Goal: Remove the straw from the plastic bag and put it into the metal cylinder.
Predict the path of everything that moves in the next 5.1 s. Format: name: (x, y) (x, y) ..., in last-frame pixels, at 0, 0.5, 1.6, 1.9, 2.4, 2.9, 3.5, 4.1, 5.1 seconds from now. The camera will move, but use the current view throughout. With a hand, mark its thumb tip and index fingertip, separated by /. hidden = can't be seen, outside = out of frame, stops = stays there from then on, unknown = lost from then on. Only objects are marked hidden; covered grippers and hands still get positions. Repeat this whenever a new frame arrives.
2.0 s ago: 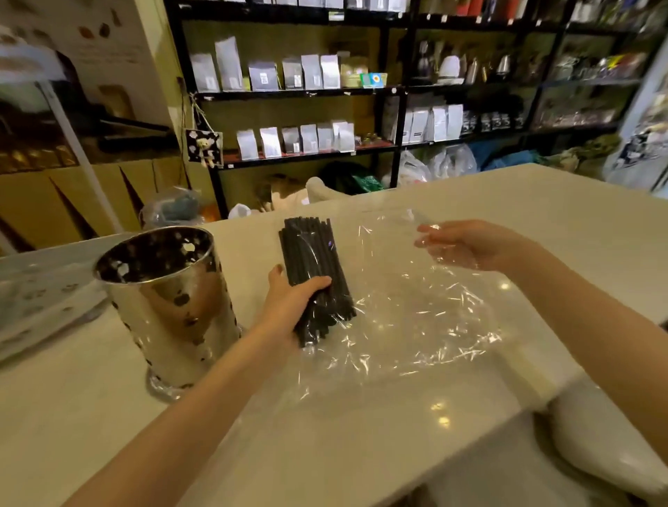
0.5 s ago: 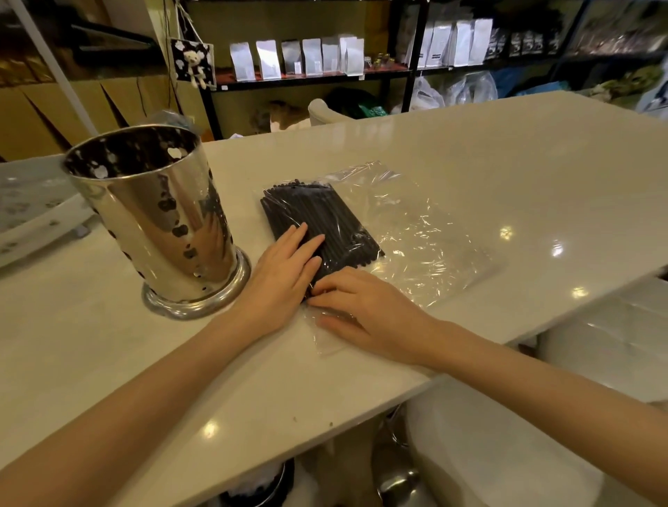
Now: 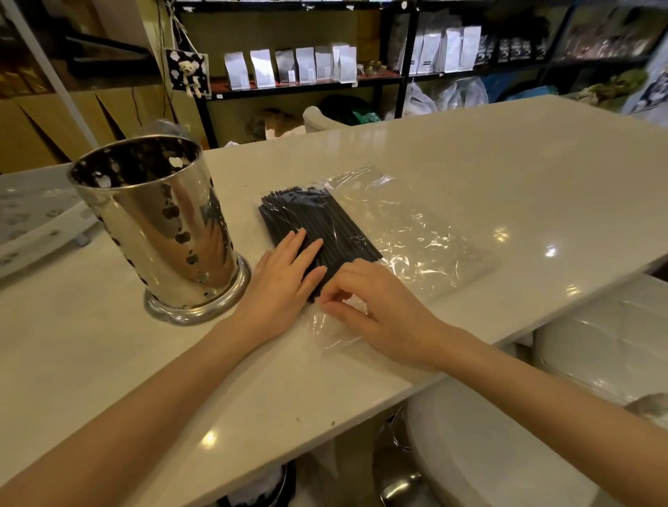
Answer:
clear plastic bag: (378, 254) (371, 262) (384, 276) (383, 279) (373, 286) (369, 250) (365, 139) (217, 5) (174, 3)
bundle of black straws: (317, 236) (322, 239) (322, 239) (322, 239) (322, 236) (318, 219) (303, 168) (53, 19) outside
left hand: (321, 266)/(320, 233) (431, 299)/(430, 284) (443, 306)/(452, 275) (436, 275)/(443, 249) (317, 243)/(294, 223) (289, 220)/(295, 219) (288, 150)/(338, 173) outside outside
right hand: (320, 302)/(320, 305) (376, 351)/(367, 342) (476, 306)/(482, 328) (437, 234)/(437, 241) (397, 214)/(417, 197) (361, 117)/(365, 133) outside outside outside

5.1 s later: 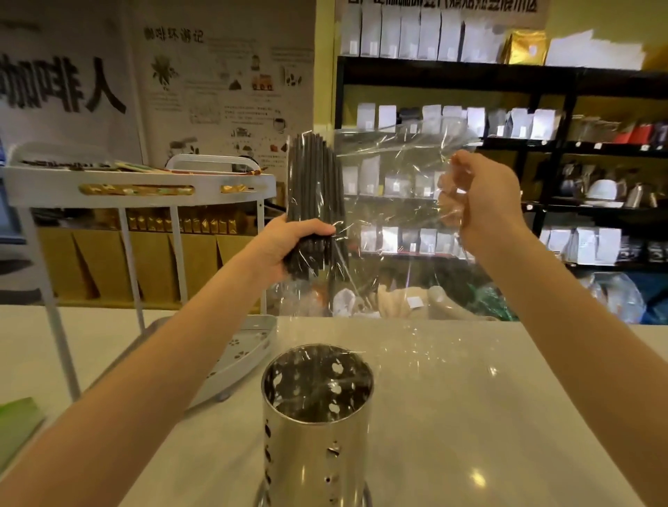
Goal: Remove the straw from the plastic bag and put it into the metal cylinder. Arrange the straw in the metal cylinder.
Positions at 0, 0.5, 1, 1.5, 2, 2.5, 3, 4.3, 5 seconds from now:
clear plastic bag: (381, 251) (376, 226) (365, 218) (360, 213) (359, 213) (367, 197) (393, 157) (544, 99) (609, 495)
bundle of black straws: (313, 204) (299, 184) (294, 192) (306, 252) (307, 302) (315, 363) (316, 372) stops
left hand: (336, 232)/(326, 225) (334, 231)/(311, 200) (327, 253)/(302, 196) (332, 273)/(300, 199) (323, 276)/(297, 208) (331, 254)/(292, 180) (318, 194)/(304, 143) (361, 181)/(369, 150) (530, 474)/(537, 413)
right hand: (455, 160)/(447, 167) (472, 160)/(467, 171) (481, 175)/(479, 191) (491, 183)/(486, 199) (434, 207)/(429, 214) (444, 192)/(442, 199) (466, 165)/(457, 169) (628, 88)/(619, 96) outside

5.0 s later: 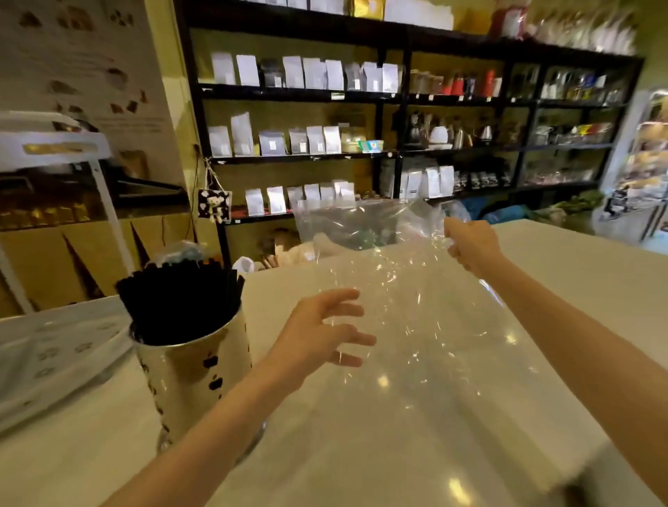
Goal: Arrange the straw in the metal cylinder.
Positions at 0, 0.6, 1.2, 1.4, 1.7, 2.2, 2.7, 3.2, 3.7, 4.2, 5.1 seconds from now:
clear plastic bag: (402, 324) (382, 408) (275, 345) stops
bundle of black straws: (184, 305) (184, 305) (184, 305) (184, 305) (181, 306) (178, 303) (185, 296) (187, 317) (176, 311) (184, 321) (182, 320)
pair of black straws: hidden hidden hidden hidden hidden hidden hidden hidden hidden (187, 173) (118, 206)
left hand: (358, 329)/(363, 291) (334, 426)/(335, 398) (337, 359)/(342, 335) (309, 296)/(314, 254) (180, 278)/(109, 202) (191, 319)/(199, 281) (215, 319)/(219, 276) (209, 350)/(213, 289) (194, 325)/(204, 257) (192, 264)/(212, 248) (43, 121)/(50, 84)
right hand: (445, 231)/(451, 241) (415, 324)/(414, 325) (349, 303)/(343, 290) (264, 274)/(253, 259) (182, 312)/(184, 268) (162, 299)/(152, 291) (164, 301)/(132, 278) (178, 339)/(161, 258) (179, 282)/(162, 251) (180, 54)/(172, 30) (193, 289)/(184, 273)

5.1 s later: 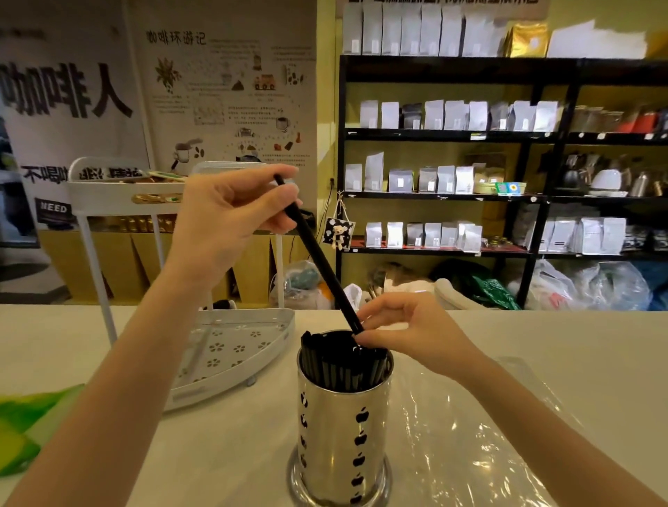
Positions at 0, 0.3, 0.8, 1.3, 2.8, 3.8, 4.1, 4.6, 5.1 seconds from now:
bundle of black straws: (342, 364) (342, 364) (342, 364) (341, 364) (343, 367) (346, 373) (350, 375) (351, 377) (341, 365)
pair of black straws: (318, 256) (339, 302) hidden hidden hidden hidden hidden hidden hidden
single black straw: hidden hidden hidden hidden hidden hidden hidden (427, 244) (365, 213)
left hand: (295, 191)/(302, 160) (339, 247)/(352, 224) (357, 324)/(373, 317) (360, 314)/(373, 339) (272, 215)/(283, 212) (376, 335)/(387, 324) (382, 337)/(385, 346) (401, 336)/(414, 313) (274, 211)/(277, 194)
right hand: (353, 335)/(350, 320) (352, 351)/(326, 333) (377, 310)/(359, 316) (362, 382)/(352, 336) (458, 247)/(453, 254) (373, 370)/(367, 345) (377, 357)/(368, 341) (466, 145)/(462, 128) (462, 217)/(460, 214)

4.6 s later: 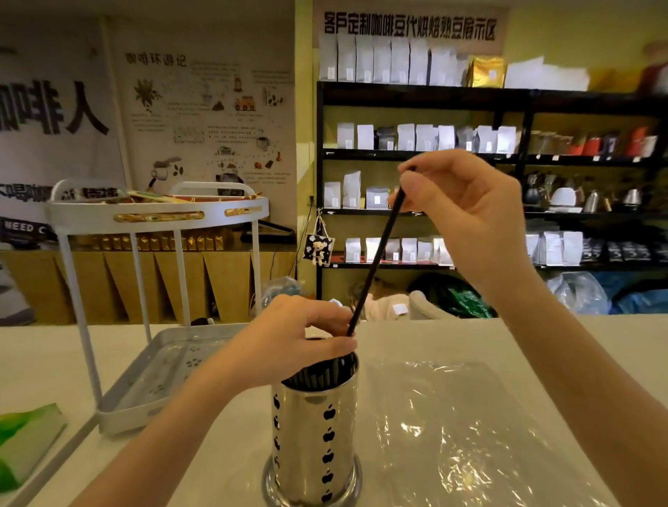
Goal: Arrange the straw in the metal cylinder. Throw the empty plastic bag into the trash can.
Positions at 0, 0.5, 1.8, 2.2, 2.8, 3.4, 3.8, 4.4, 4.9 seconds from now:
clear plastic bag: (459, 444) (459, 444) (459, 444) (459, 444) (501, 505) outside (549, 479) (572, 424) (568, 351)
bundle of black straws: (316, 374) (307, 363) (322, 370) (306, 366) stops
single black straw: (378, 256) (327, 231) hidden hidden hidden hidden hidden hidden hidden
left hand: (361, 337)/(373, 317) (247, 230)/(250, 215) (340, 347)/(361, 325) (496, 443)/(495, 387) (430, 476)/(394, 430) (416, 440)/(407, 412) (425, 391)/(404, 358) (451, 351)/(446, 342) (502, 362)/(426, 317)
right hand: (401, 176)/(396, 163) (411, 233)/(409, 230) (354, 323)/(309, 337) (475, 354)/(455, 343) (534, 454)/(550, 447) (549, 429)/(558, 402) (584, 394)/(573, 358) (618, 376)/(612, 371) (607, 336)/(601, 330)

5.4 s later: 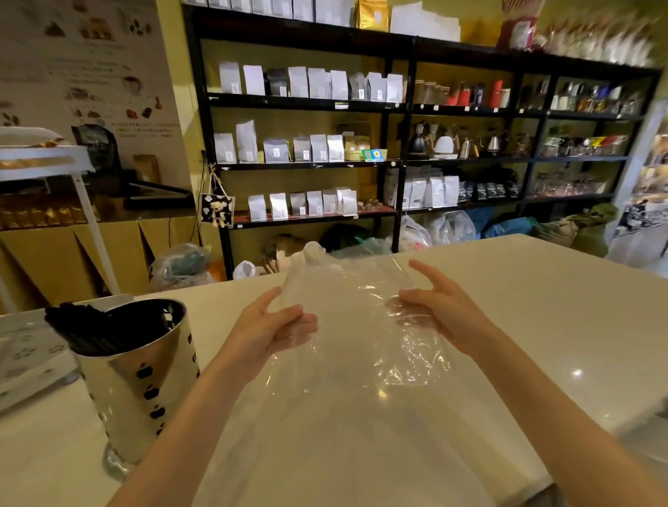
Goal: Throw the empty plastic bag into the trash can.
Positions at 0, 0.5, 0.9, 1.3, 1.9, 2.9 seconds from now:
clear plastic bag: (355, 335) (352, 359) (359, 361) (347, 401) outside outside
left hand: (304, 308)/(288, 285) (314, 316)/(314, 306) (312, 330)/(313, 328) (289, 427)/(279, 415) outside outside
right hand: (399, 292)/(401, 264) (397, 320)/(390, 303) (401, 304)/(395, 309) (367, 309)/(368, 318) outside outside

